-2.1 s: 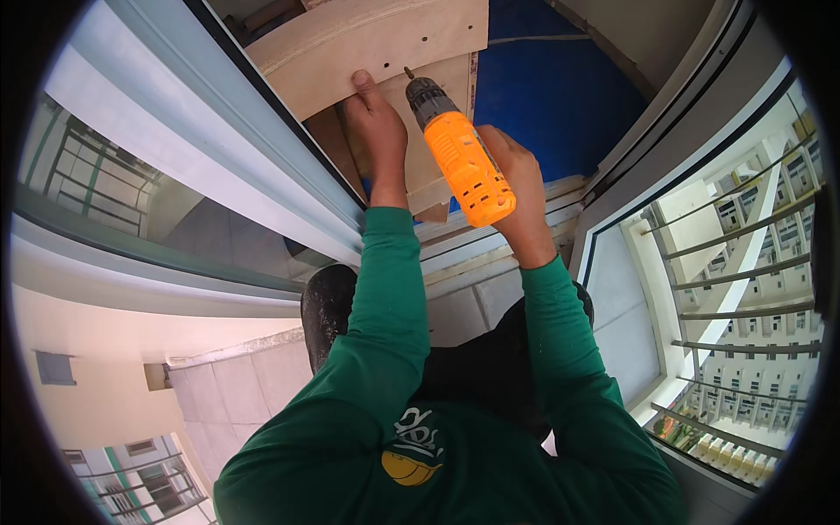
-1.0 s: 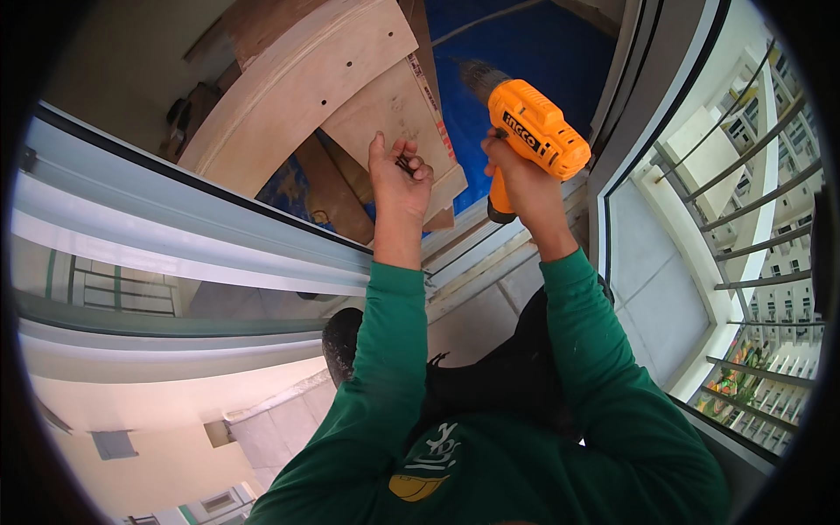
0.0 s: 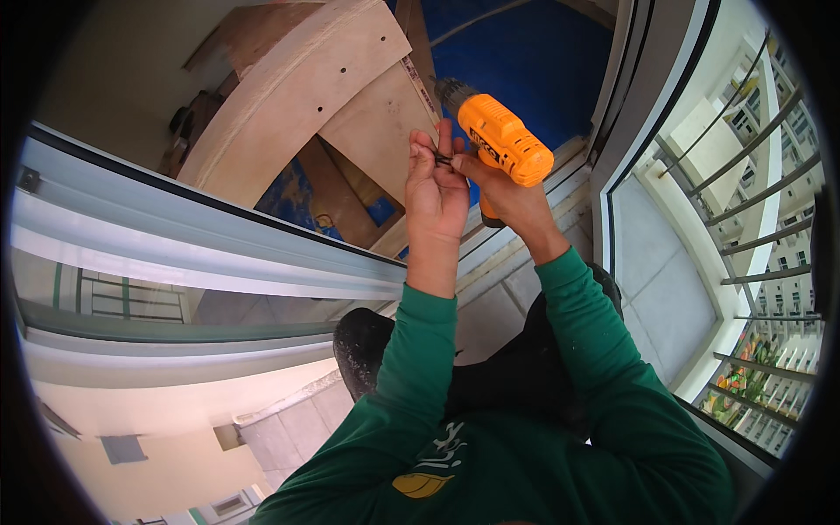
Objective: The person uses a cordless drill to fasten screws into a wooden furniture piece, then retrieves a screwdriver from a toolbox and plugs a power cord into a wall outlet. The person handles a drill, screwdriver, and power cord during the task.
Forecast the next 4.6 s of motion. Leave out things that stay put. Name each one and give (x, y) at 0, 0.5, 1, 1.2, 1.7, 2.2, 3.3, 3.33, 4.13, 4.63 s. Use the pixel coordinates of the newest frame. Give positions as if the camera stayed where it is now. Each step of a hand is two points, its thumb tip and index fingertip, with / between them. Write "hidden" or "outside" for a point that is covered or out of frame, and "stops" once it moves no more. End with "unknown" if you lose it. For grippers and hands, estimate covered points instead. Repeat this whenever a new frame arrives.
orange cordless drill: (499, 135) (494, 130) (506, 125) (500, 135) (508, 128) (508, 130) (498, 127) (499, 127) (459, 130) (504, 117)
handful of black screws: (441, 157) (448, 151) (454, 157) (408, 106) hidden hidden hidden hidden hidden hidden
left hand: (414, 144)/(422, 131) (419, 146)/(430, 130) (435, 122)/(454, 126) (391, 75)/(412, 76) (388, 61)/(400, 59) (385, 59)/(395, 55) (384, 60)/(395, 55) (384, 59)/(395, 54) (382, 59)/(390, 59) (385, 58)/(394, 53)
right hand: (461, 162)/(466, 131) (467, 160)/(468, 134) (472, 148)/(470, 124) (466, 162)/(469, 146) (472, 153)/(468, 130) (467, 154)/(468, 137) (466, 155)/(463, 142) (467, 153)/(463, 140) (440, 156)/(442, 137) (466, 148)/(462, 137)

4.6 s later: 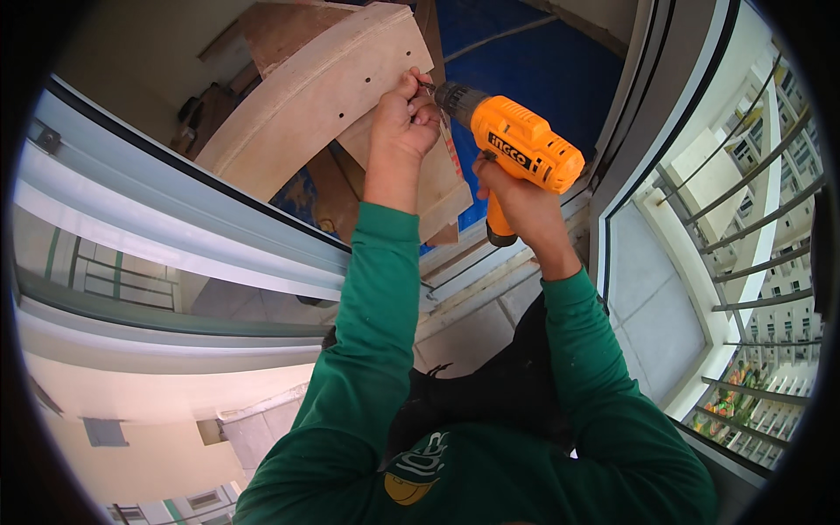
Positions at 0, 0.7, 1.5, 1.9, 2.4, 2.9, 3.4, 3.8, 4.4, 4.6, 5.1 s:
orange cordless drill: (517, 140) (514, 138) (505, 136) (513, 130) (506, 136) (503, 127) (496, 116) (482, 118) (519, 170) (537, 163) (545, 159)
handful of black screws: hidden hidden hidden hidden hidden hidden hidden hidden (414, 211) (473, 265) (442, 211)
black screw: (424, 84) (420, 80) (413, 75) (411, 74) (409, 75) (406, 74) (402, 72) (398, 71) (404, 71) stops
left hand: (406, 72)/(416, 68) (408, 65)/(416, 67) (382, 102)/(392, 110) (331, 112)/(323, 120) (320, 115)/(340, 134) (321, 113)/(347, 135) (319, 116)/(348, 132) (320, 117)/(351, 133) (387, 191)/(404, 193) (465, 245)/(471, 242) (427, 189)/(434, 183)
right hand: (480, 167)/(476, 156) (481, 164)/(477, 151) (477, 161)/(474, 144) (475, 153)/(476, 149) (470, 154)/(469, 140) (470, 148)/(472, 144) (463, 137)/(468, 134) (460, 137)/(464, 122) (485, 185)/(491, 171) (502, 181)/(506, 172) (507, 172)/(507, 161)

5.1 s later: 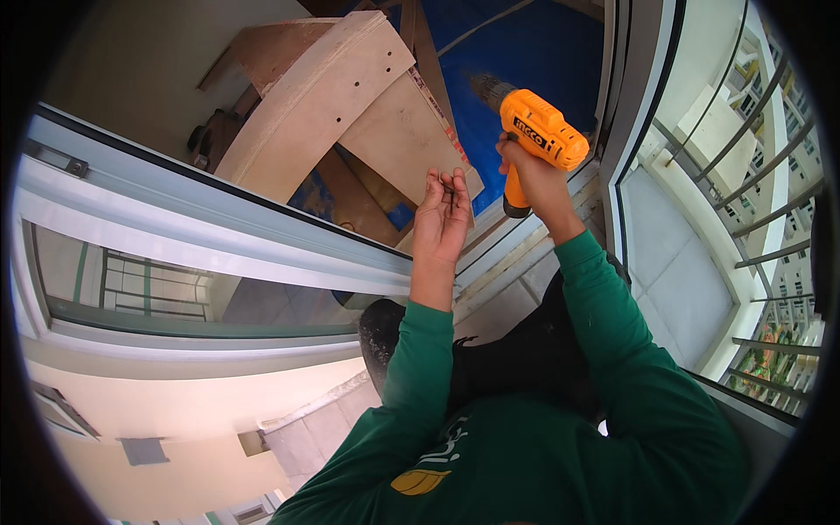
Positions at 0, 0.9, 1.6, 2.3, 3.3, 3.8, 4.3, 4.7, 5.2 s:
orange cordless drill: (535, 129) (509, 140) (497, 144) (456, 156) (451, 146) (441, 146) (431, 147) (435, 144) (434, 140)
black screw: hidden (333, 123) (339, 98) (350, 99) (352, 101) (351, 103) (335, 96) (326, 97) (319, 103)
left hand: (430, 175)/(436, 168) (338, 128)/(331, 136) (337, 100)/(347, 95) (337, 93)/(344, 89) (335, 95)/(344, 92) (333, 94)/(343, 94) (327, 106)/(345, 106) (287, 145)/(316, 135) (299, 138)/(329, 134)
right hand: (500, 146)/(500, 136) (475, 161)/(475, 152) (465, 167)/(463, 155) (431, 183)/(429, 171) (432, 174)/(429, 158) (422, 177)/(422, 158) (418, 175)/(416, 150) (419, 169)/(415, 153) (417, 167)/(415, 144)

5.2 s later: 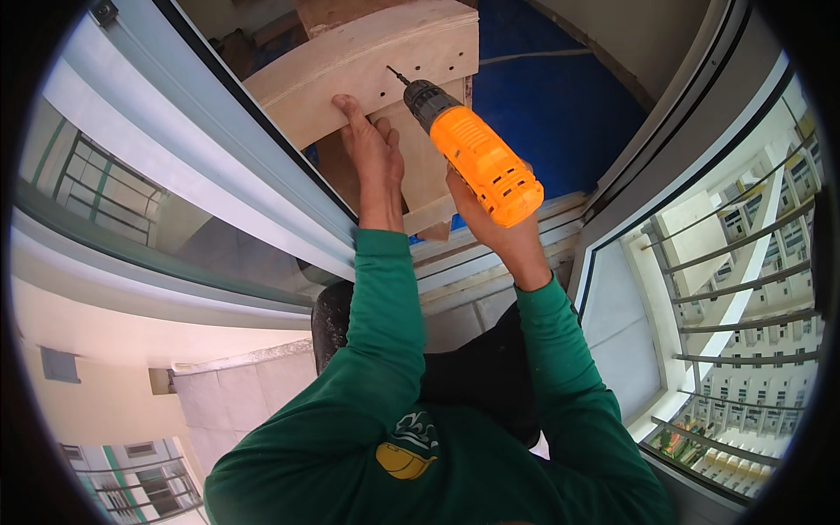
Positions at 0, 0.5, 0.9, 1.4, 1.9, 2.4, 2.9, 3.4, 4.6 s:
orange cordless drill: (478, 157) (473, 147) (476, 137) (474, 134) (471, 145) (548, 204) (557, 217) (527, 323) (602, 208)
black screw: (392, 71) (381, 72) (378, 72) (374, 74) (374, 74) (381, 71) hidden hidden hidden
left hand: (336, 92)/(363, 101) (333, 94)/(359, 99) (333, 95)/(360, 100) (334, 96)/(366, 103) (340, 96)/(365, 101) (445, 80)/(439, 91) outside (474, 27)/(458, 37) (486, 35)/(465, 43)
right hand: (450, 175)/(457, 153) (445, 167)/(450, 140) (445, 162)/(452, 137) (447, 162)/(453, 134) (447, 162)/(450, 137) (511, 202)/(515, 197) (519, 215)/(524, 209) (497, 315)/(510, 316) (572, 208)/(580, 214)

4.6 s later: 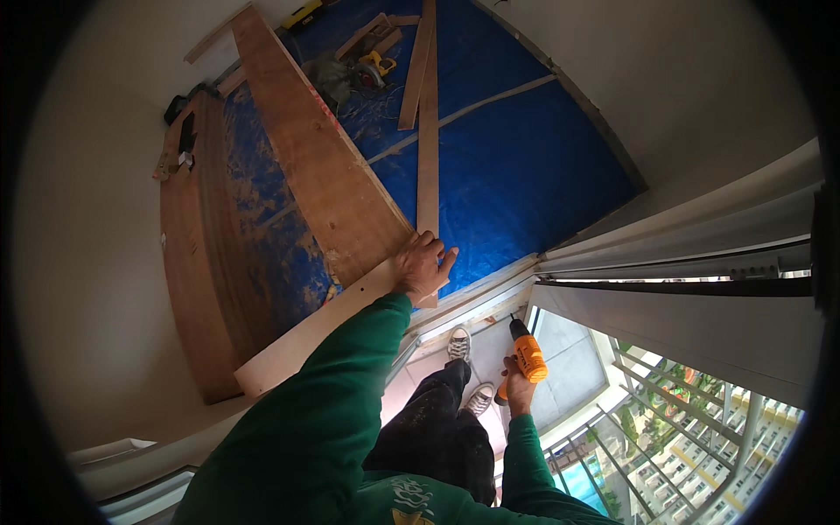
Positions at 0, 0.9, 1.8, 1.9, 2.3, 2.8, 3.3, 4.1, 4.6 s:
orange cordless drill: (526, 356) (541, 195) (593, 229) (592, 225) (591, 210) (592, 176) (550, 74) (547, 65) (546, 61)
left hand: (455, 249)/(438, 257) (411, 227)/(400, 229) (375, 242)/(348, 246) (375, 246)/(347, 248) (376, 243)/(346, 247) (370, 179)/(361, 190) unknown
right hand: (506, 362)/(513, 356) (528, 218)/(532, 213) (580, 242)/(581, 236) (580, 241)/(580, 236) (579, 228)/(580, 228) (577, 193)/(588, 207) (552, 93)/(554, 93) (537, 91)/(538, 95) (536, 79)/(540, 82)

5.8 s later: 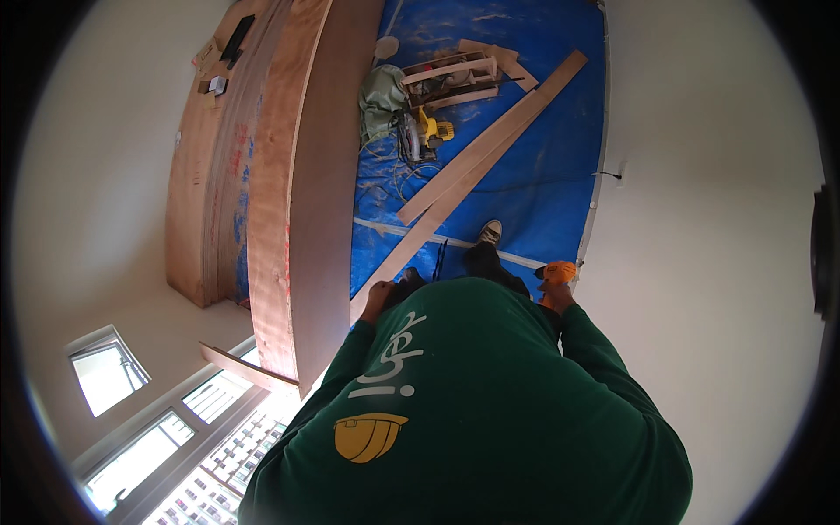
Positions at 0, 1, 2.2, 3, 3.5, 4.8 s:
orange cordless drill: (558, 273) (538, 152) (480, 127) (481, 133) (470, 127) (470, 127)
left hand: (394, 288)/(392, 288) (412, 222)/(407, 222) (280, 96)/(266, 112) (273, 99)/(260, 116) (275, 102)/(263, 118) (435, 185)/(427, 187)
right hand: (538, 285)/(542, 282) (537, 182)/(543, 182) (497, 137)/(496, 134) (501, 143)/(497, 135) (512, 156)/(511, 149) outside

